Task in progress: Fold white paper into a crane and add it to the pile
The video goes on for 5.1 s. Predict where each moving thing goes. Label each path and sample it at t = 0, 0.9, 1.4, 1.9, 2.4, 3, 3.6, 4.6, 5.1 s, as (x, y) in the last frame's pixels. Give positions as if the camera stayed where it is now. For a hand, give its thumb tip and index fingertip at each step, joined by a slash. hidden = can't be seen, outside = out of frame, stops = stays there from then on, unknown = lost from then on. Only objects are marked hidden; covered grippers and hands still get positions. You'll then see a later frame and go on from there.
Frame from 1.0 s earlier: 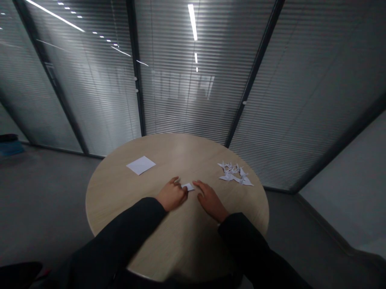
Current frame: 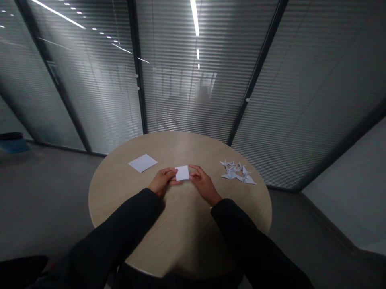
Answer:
right hand: (191, 177)/(188, 166) (187, 180)/(186, 172) (190, 175)/(188, 175) (196, 169)/(194, 172) (191, 175)/(190, 172) (186, 177)/(185, 177) (190, 174)/(189, 172) (195, 176)/(187, 173) (196, 176)/(186, 174)

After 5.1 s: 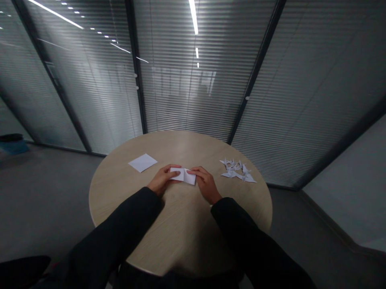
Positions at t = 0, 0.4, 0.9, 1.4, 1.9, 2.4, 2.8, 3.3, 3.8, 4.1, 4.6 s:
creased white paper: (183, 176) (184, 176) (183, 178) (185, 175) (186, 174) (181, 180) (182, 179) (185, 176) (186, 168) (184, 168) (183, 178)
left hand: (181, 173)/(181, 168) (184, 176)/(184, 171) (184, 174)/(185, 174) (175, 166)/(174, 167) (189, 183)/(188, 165) (184, 173)/(183, 171) (183, 174)/(182, 171) (183, 171)/(175, 157) (181, 173)/(180, 161) (179, 170)/(178, 165) (185, 173)/(183, 171)
right hand: (196, 175)/(186, 173) (188, 176)/(187, 175) (186, 176)/(184, 177) (194, 171)/(193, 172) (192, 172)/(188, 172) (188, 174)/(189, 168) (192, 173)/(192, 168) (194, 172)/(192, 170) (193, 172)/(194, 165) (194, 170)/(193, 166) (187, 175)/(184, 175)

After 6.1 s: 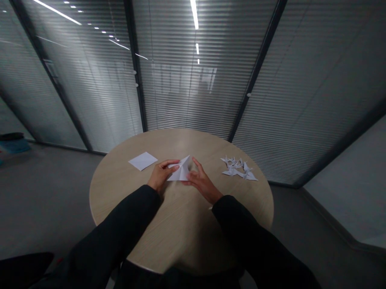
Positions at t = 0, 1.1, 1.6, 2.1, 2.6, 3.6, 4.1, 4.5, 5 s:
creased white paper: (182, 169) (183, 177) (182, 170) (170, 164) (183, 171) (183, 170) (183, 172) (174, 167) (186, 178)
left hand: (180, 167)/(179, 162) (184, 171)/(184, 170) (178, 164)/(178, 165) (168, 159)/(168, 159) (171, 160)/(171, 161) (169, 160)/(169, 160) (179, 168)/(178, 162) (168, 160)/(166, 161) (181, 174)/(182, 158)
right hand: (188, 174)/(193, 158) (187, 172)/(184, 171) (193, 169)/(190, 170) (208, 161)/(204, 162) (195, 168)/(193, 171) (196, 168)/(193, 170) (193, 170)/(191, 172) (201, 164)/(198, 166) (190, 175)/(190, 169)

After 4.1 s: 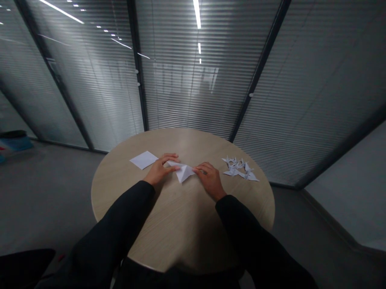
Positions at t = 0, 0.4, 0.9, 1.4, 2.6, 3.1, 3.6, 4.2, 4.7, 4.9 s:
creased white paper: (183, 171) (174, 166) (186, 176) (187, 168) (185, 176) (185, 178) (186, 179) (182, 177) (178, 178) (177, 178)
left hand: (179, 166)/(178, 160) (168, 159)/(166, 159) (181, 172)/(182, 156) (181, 171)/(176, 148) (182, 169)/(182, 159) (184, 171)/(184, 171) (185, 169)/(185, 171) (177, 162)/(177, 171) (175, 160)/(175, 169) (175, 159)/(176, 168)
right hand: (193, 168)/(191, 171) (202, 162)/(198, 165) (190, 173)/(190, 167) (197, 166)/(199, 160) (193, 170)/(193, 164) (192, 170)/(192, 164) (191, 170)/(191, 167) (191, 171)/(186, 169) (187, 178)/(178, 174) (187, 179)/(177, 175)

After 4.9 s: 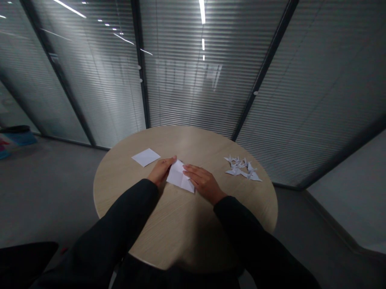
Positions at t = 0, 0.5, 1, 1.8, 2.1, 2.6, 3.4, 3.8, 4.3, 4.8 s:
left hand: (179, 157)/(179, 166) (181, 160)/(179, 166) (186, 163)/(182, 170) (187, 164)/(183, 170) (187, 162)/(184, 165) (185, 160)/(184, 164) (179, 156)/(180, 163) (187, 163)/(183, 168) stops
right hand: (190, 177)/(180, 173) (186, 178)/(182, 170) (188, 171)/(189, 174) (187, 174)/(187, 175) (186, 174)/(187, 177) (186, 175)/(186, 177) stops

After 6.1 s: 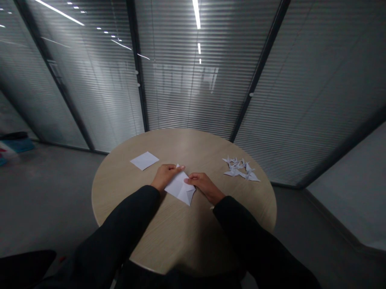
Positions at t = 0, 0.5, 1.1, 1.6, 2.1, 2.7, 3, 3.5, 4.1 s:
creased white paper: (181, 187) (181, 186) (182, 188) (182, 189) (181, 189) (180, 183) (189, 181) (187, 181) (183, 171)
left hand: (184, 166)/(177, 175) (188, 171)/(180, 175) (189, 175)/(182, 176) (188, 172)/(184, 173) (184, 164)/(185, 174) (182, 164)/(180, 169) (184, 169)/(181, 170) (185, 170)/(182, 175) (181, 166)/(179, 168)
right hand: (184, 180)/(187, 183) (184, 181)/(187, 183) (186, 178)/(187, 182) (186, 178)/(187, 183) (186, 178)/(188, 184) (186, 178)/(187, 180) (193, 171)/(192, 169) (192, 170)/(192, 163) (185, 182)/(180, 178)

